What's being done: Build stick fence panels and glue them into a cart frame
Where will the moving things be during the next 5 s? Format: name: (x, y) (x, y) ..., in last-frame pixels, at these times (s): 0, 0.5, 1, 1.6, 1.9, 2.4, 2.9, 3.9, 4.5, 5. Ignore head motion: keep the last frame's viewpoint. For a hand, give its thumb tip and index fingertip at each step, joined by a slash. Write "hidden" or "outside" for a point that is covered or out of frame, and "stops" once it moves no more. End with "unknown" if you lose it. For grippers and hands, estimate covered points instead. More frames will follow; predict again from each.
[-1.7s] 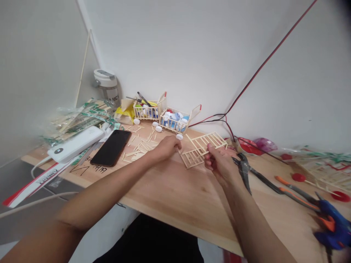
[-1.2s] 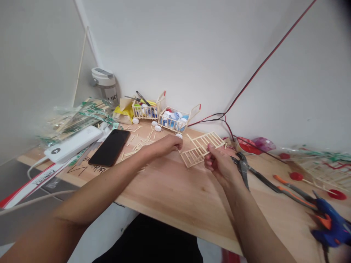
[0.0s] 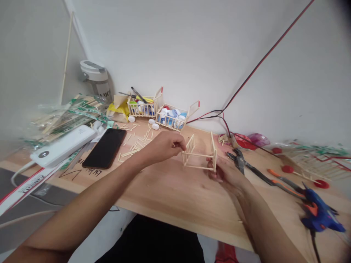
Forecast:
wooden stick fence panel: (213, 155) (218, 161) (222, 167) (224, 165) (225, 167) (225, 166) (223, 166) (228, 172) stops
stick cart frame with crossbars: (190, 151) (195, 156) (203, 159) (209, 160) (206, 159) (204, 158) stops
blue hot glue gun: (318, 210) (318, 210) (318, 210) (318, 210) (318, 210) (318, 210) (318, 210) (318, 210) (319, 206) (347, 214)
left hand: (179, 148)/(185, 151) (187, 156)/(192, 160) (193, 159)/(202, 162) (210, 169)/(213, 171) (215, 174)/(211, 174) (209, 171)/(205, 175) (208, 172)/(205, 175) (207, 170)/(203, 175) (208, 170)/(204, 174) (211, 171)/(206, 174)
right hand: (213, 157)/(210, 162) (212, 169)/(211, 173) (217, 176)/(216, 175) (229, 170)/(221, 160) (225, 175)/(214, 167) (224, 177)/(214, 173) (225, 177)/(214, 170) (306, 213)/(329, 235) (312, 208)/(328, 230) (339, 218)/(334, 230)

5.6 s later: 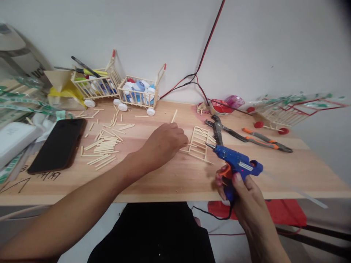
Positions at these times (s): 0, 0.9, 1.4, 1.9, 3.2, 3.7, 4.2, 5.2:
blue hot glue gun: (237, 163) (226, 162) (225, 162) (225, 163) (224, 162) (224, 165) (228, 161) (221, 160)
right hand: (233, 172)/(224, 171) (227, 171)/(220, 176) (227, 170)/(220, 176) (225, 171)/(221, 176) (227, 170)/(223, 177) (228, 172)/(226, 183) (230, 168)/(224, 173) unknown

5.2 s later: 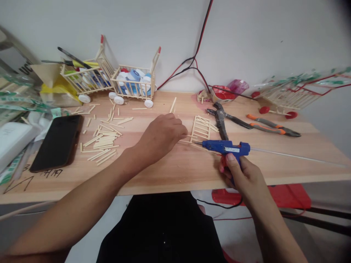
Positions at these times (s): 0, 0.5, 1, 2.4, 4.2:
blue hot glue gun: (228, 147) (224, 147) (232, 148) hidden (284, 128)

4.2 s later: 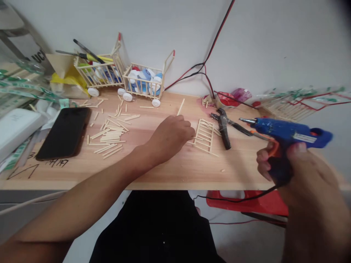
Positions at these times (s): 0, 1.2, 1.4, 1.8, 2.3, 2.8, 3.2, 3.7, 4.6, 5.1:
wooden stick fence panel: (205, 136) (205, 136) (205, 136) (205, 136) (209, 130) (205, 127) (201, 125) (201, 124) stops
blue hot glue gun: (288, 136) (282, 147) stops

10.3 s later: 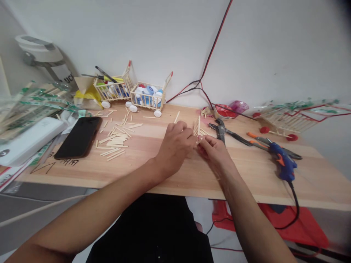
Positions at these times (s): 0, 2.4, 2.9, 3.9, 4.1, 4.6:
wooden stick fence panel: (197, 128) (190, 135) stops
stick cart frame with crossbars: (176, 128) (171, 135) stops
left hand: (199, 142)/(194, 143) (148, 155)/(161, 141) (160, 170)/(157, 138) (137, 159)/(134, 156) (132, 153)/(131, 170) (146, 161)/(150, 160)

